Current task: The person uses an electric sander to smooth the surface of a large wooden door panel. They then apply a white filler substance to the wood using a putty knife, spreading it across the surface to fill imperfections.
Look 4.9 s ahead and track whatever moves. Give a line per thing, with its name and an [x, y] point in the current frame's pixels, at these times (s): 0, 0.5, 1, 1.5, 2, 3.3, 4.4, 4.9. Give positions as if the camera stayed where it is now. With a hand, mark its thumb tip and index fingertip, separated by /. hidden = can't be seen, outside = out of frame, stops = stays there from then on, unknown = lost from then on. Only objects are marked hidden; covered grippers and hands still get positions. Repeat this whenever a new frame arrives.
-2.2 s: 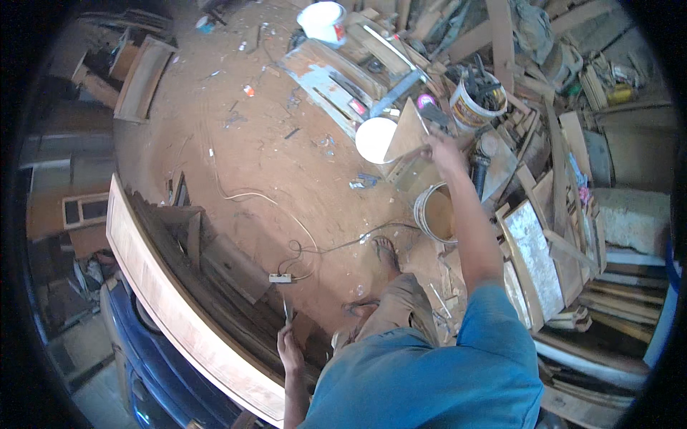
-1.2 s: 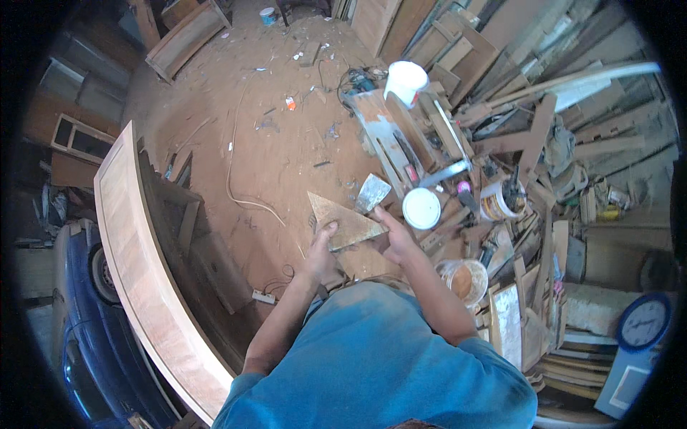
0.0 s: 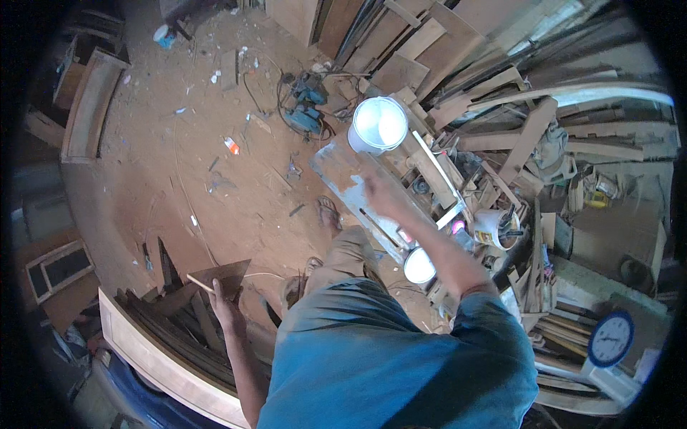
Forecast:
triangular wooden board: [223, 278] [232, 302] [230, 296] [242, 258] [271, 168] [229, 276] [314, 152] [312, 148]
putty knife: [363, 182] [383, 121] [390, 119] [399, 117] [304, 182] [383, 123] [397, 125] [353, 153]
left hand: [214, 283]/[217, 277] [223, 304]/[229, 304] [220, 296]/[223, 295] [225, 263]/[232, 258] [248, 172]/[265, 169] [204, 275]/[217, 281] [277, 136]/[291, 137] [279, 132]/[291, 131]
right hand: [361, 185]/[361, 177] [392, 127]/[393, 125] [388, 139]/[390, 139] [411, 137]/[406, 135] [353, 182]/[333, 168] [391, 132]/[392, 131] [418, 146]/[410, 131] [387, 177]/[372, 162]

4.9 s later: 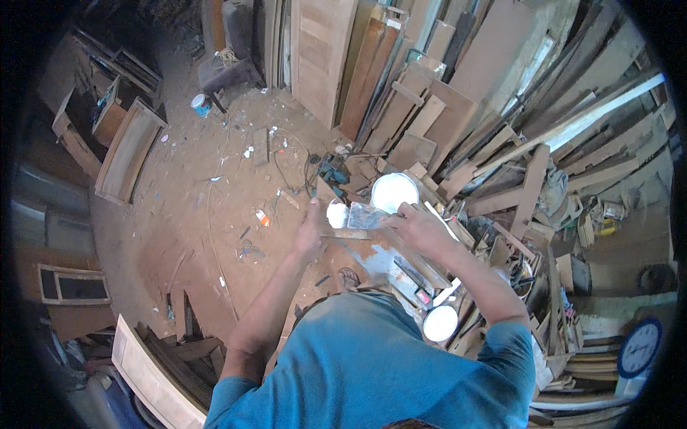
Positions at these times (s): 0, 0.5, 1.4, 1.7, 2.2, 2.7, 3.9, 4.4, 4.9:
triangular wooden board: [337, 217] [262, 258] [286, 252] [277, 271] [272, 293] [279, 298] [279, 298] [267, 287] [292, 278]
putty knife: [368, 218] [390, 258] [416, 341] [469, 311] [423, 202] [420, 204] [349, 192] [359, 195] [399, 267]
round white bucket lid: [440, 323] [440, 323] [436, 326] [460, 275] [393, 198] [393, 199] [395, 197] [411, 197] [408, 197]
left hand: [310, 203]/[320, 203] [254, 255]/[253, 244] [274, 232]/[282, 235] [262, 254]/[262, 253] [249, 283]/[260, 281] [257, 291]/[270, 289] [261, 284]/[268, 287] [250, 279]/[257, 280] [286, 284]/[283, 264]
right hand: [396, 235]/[383, 224] [405, 253]/[409, 252] [428, 338]/[424, 340] [455, 300]/[456, 301] [412, 208]/[417, 210] [413, 208]/[420, 210] [360, 195]/[363, 192] [369, 206]/[371, 202] [385, 280]/[391, 279]

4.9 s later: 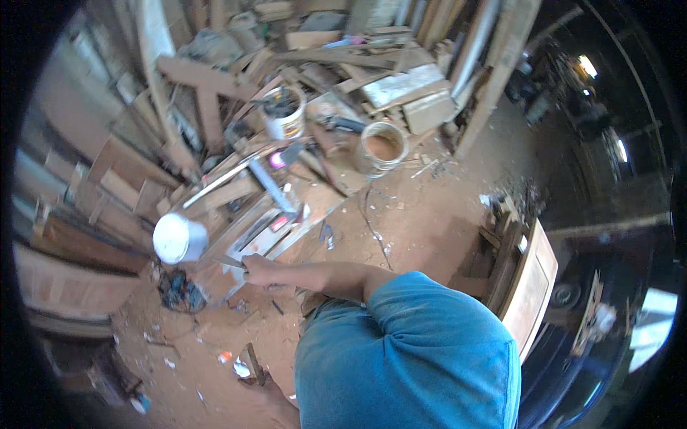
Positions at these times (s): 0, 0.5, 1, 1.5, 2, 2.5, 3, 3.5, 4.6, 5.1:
triangular wooden board: [248, 366] [273, 333] [294, 276] [284, 262] [303, 270] [323, 278] [341, 284] [362, 305] [323, 247] [344, 265]
putty knife: [231, 262] [348, 228] [315, 255] [331, 212] [329, 235] [327, 260] [326, 286] [350, 314] [305, 265] [325, 305]
white bucket of sawdust: [380, 148] [380, 148] [380, 148] [380, 148] [380, 148] [369, 151] [367, 153] [376, 147] stops
left hand: [253, 373]/[237, 372] [269, 343]/[260, 338] [283, 288]/[286, 276] [299, 230]/[294, 227] [320, 206]/[312, 207] [324, 207]/[316, 209] [321, 254]/[313, 254] [328, 284]/[320, 285] [313, 246]/[304, 239] [337, 295]/[327, 280]
right hand: [243, 278]/[245, 269] [348, 242]/[349, 241] [326, 271]/[328, 275] [347, 219]/[347, 224] [391, 183]/[391, 186] [389, 170]/[388, 169] [391, 162]/[391, 163] [370, 149]/[366, 149] [363, 149]/[366, 144] [358, 188]/[350, 182]

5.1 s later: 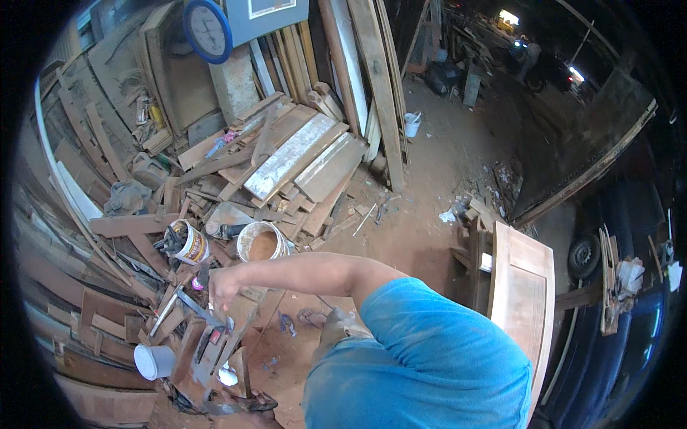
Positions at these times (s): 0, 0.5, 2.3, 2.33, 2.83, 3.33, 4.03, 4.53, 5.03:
triangular wooden board: [235, 373] [246, 391] [240, 414] [240, 412] [245, 397] [240, 384] [237, 373] [237, 392] [243, 411]
putty knife: [222, 405] [246, 427] outside outside [249, 424] [237, 419] [239, 408] [234, 421] [254, 399]
left hand: [227, 399]/[225, 386] [247, 417]/[244, 402] outside/[255, 421] [240, 428]/[255, 421] [239, 416]/[254, 407] [232, 405]/[243, 395] [239, 394]/[247, 382] [247, 421]/[245, 407] [245, 428]/[244, 415]
right hand: [223, 308]/[219, 303] [210, 374]/[207, 371] [227, 418]/[225, 419] [226, 417]/[224, 418] [226, 283]/[214, 274] outside [265, 417]/[260, 406] [256, 427]/[253, 419] [262, 397]/[274, 400]

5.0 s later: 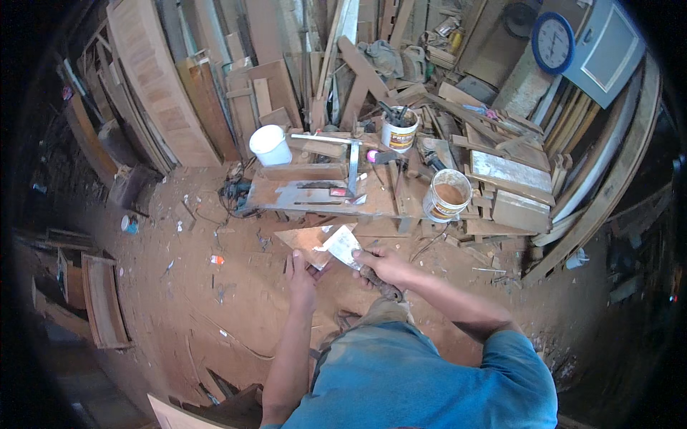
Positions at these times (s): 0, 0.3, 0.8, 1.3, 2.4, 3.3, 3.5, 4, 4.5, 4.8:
triangular wooden board: [315, 242] [308, 246] [298, 264] [282, 287] [273, 323] [263, 336] [256, 332] [237, 317] [208, 319] [199, 327]
putty knife: [346, 248] [342, 259] [316, 263] [291, 283] [288, 319] [266, 337] [246, 333] [230, 302] [203, 310] [191, 325]
left hand: [295, 252]/[306, 246] [288, 257]/[299, 248] [286, 273]/[296, 265] [272, 296]/[282, 288] [262, 330]/[275, 326] [257, 345]/[270, 341] [248, 344]/[262, 340] [229, 328]/[239, 320] [200, 331]/[212, 321] [193, 340]/[202, 329]
right hand: [355, 254]/[353, 267] [352, 262]/[356, 275] [323, 267]/[333, 278] [320, 285]/[301, 277] [307, 315]/[289, 315] [280, 324]/[270, 331] [253, 320]/[249, 326] [240, 289]/[232, 299] [201, 286]/[202, 304] [191, 307]/[192, 322]

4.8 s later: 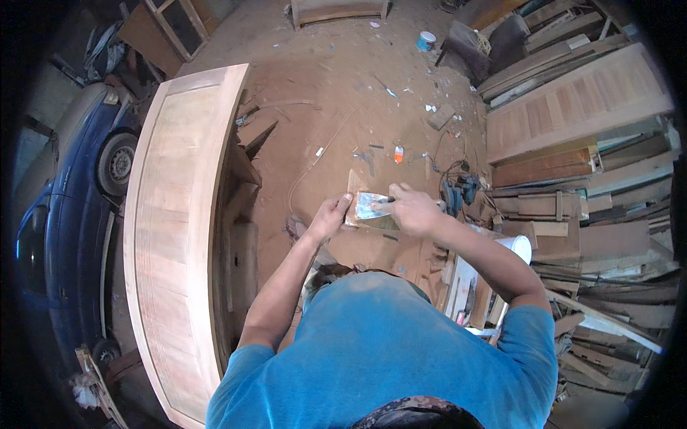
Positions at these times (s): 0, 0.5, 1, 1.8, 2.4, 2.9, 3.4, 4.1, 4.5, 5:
triangular wooden board: [364, 204] [293, 150] [254, 126] [231, 115] [220, 149] [224, 180] [214, 167] [210, 160] stops
putty knife: [372, 205] [304, 143] [257, 120] [231, 96] [247, 68] [236, 71] [228, 67] [231, 69] [237, 77] [231, 77]
left hand: [348, 195]/[359, 203] [277, 141]/[290, 153] [242, 124]/[252, 130] [222, 119]/[232, 122] [217, 153]/[213, 163] [208, 196]/[214, 194] [201, 182]/[209, 180] [199, 175]/[207, 172] [201, 176]/[207, 174] [199, 173]/[203, 170]
right hand: [398, 213]/[376, 206] [330, 150]/[308, 146] [276, 123]/[262, 122] [248, 86]/[238, 96] [256, 62]/[249, 68] [243, 66]/[239, 66] [231, 63]/[230, 64] [232, 67]/[232, 71] [242, 73]/[239, 74] [232, 75]/[232, 78]

